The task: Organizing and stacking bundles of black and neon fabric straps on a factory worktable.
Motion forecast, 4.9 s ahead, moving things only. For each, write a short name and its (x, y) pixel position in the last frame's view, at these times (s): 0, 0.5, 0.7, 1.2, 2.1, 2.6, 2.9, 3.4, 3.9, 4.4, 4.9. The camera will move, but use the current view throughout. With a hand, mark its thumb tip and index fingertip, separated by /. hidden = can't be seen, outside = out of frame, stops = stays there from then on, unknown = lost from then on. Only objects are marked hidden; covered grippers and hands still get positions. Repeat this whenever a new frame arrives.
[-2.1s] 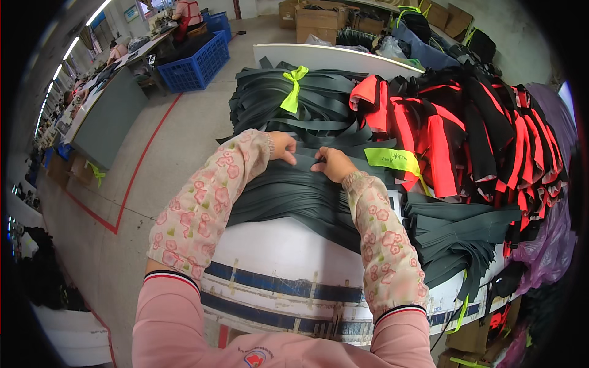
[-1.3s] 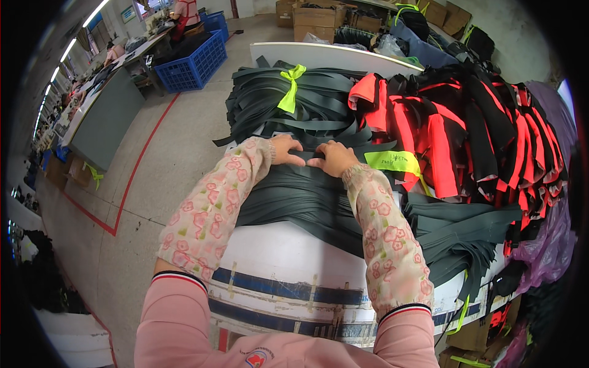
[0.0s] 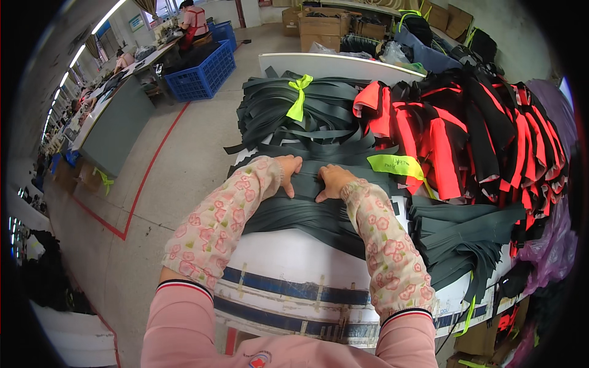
bundle of dark green fabric straps: (307, 179) (304, 191) (306, 192) (316, 190) (307, 249) (296, 291) (291, 297) (295, 307) (296, 306) (304, 301) (303, 303)
left hand: (291, 197)/(295, 172) (289, 208)/(297, 185) (289, 205)/(298, 182) (294, 199)/(303, 183) (276, 267)/(293, 249) (274, 303)/(283, 284) (258, 304)/(268, 289) (240, 299)/(249, 280) (230, 296)/(236, 279) (233, 291)/(233, 275) (230, 291)/(229, 270)
right hand: (317, 200)/(319, 179) (319, 212)/(320, 189) (321, 208)/(318, 186) (329, 209)/(331, 189) (331, 272)/(332, 257) (316, 310)/(310, 276) (320, 310)/(317, 293) (344, 324)/(348, 305) (359, 326)/(372, 306) (357, 328)/(371, 311) (357, 327)/(375, 307)

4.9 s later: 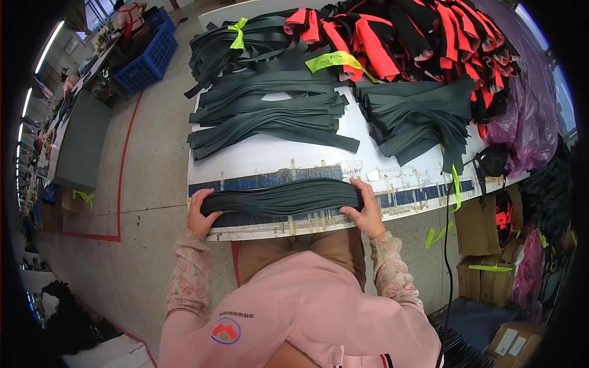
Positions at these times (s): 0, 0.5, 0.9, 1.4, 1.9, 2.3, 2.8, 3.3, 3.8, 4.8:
bundle of dark green fabric straps: (284, 198) (286, 198) (279, 199) (274, 192) (201, 195) (182, 204) (196, 210) (197, 221) (188, 241) (258, 195)
left hand: (218, 214)/(210, 191) (219, 216)/(209, 189) (221, 214)/(210, 188) (225, 212)/(208, 183) (157, 217)/(181, 125) (196, 203)/(193, 133) (220, 215)/(228, 123) (225, 221)/(231, 120) (234, 262)/(237, 188) (203, 215)/(202, 195)
right hand: (344, 210)/(352, 183) (348, 210)/(358, 181) (359, 207)/(364, 191) (240, 213)/(230, 183) (206, 183)/(196, 176) (236, 175)/(211, 107) (200, 255)/(62, 126) unknown

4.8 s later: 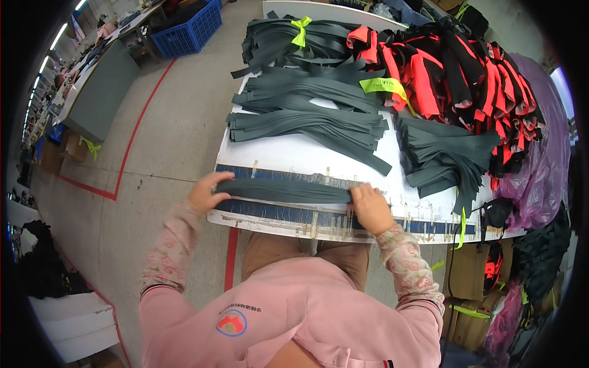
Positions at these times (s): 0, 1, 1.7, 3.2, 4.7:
bundle of dark green fabric straps: (289, 191) (293, 177) (287, 171) (294, 176) (297, 178)
left hand: (227, 197)/(232, 177) (231, 169)/(227, 160) (230, 166)/(223, 157) (212, 149)/(219, 159) (248, 178)/(252, 176)
right hand: (351, 204)/(354, 189) (359, 189)/(361, 181) (358, 181)/(359, 175) (379, 176)/(369, 180) (402, 205)/(408, 205)

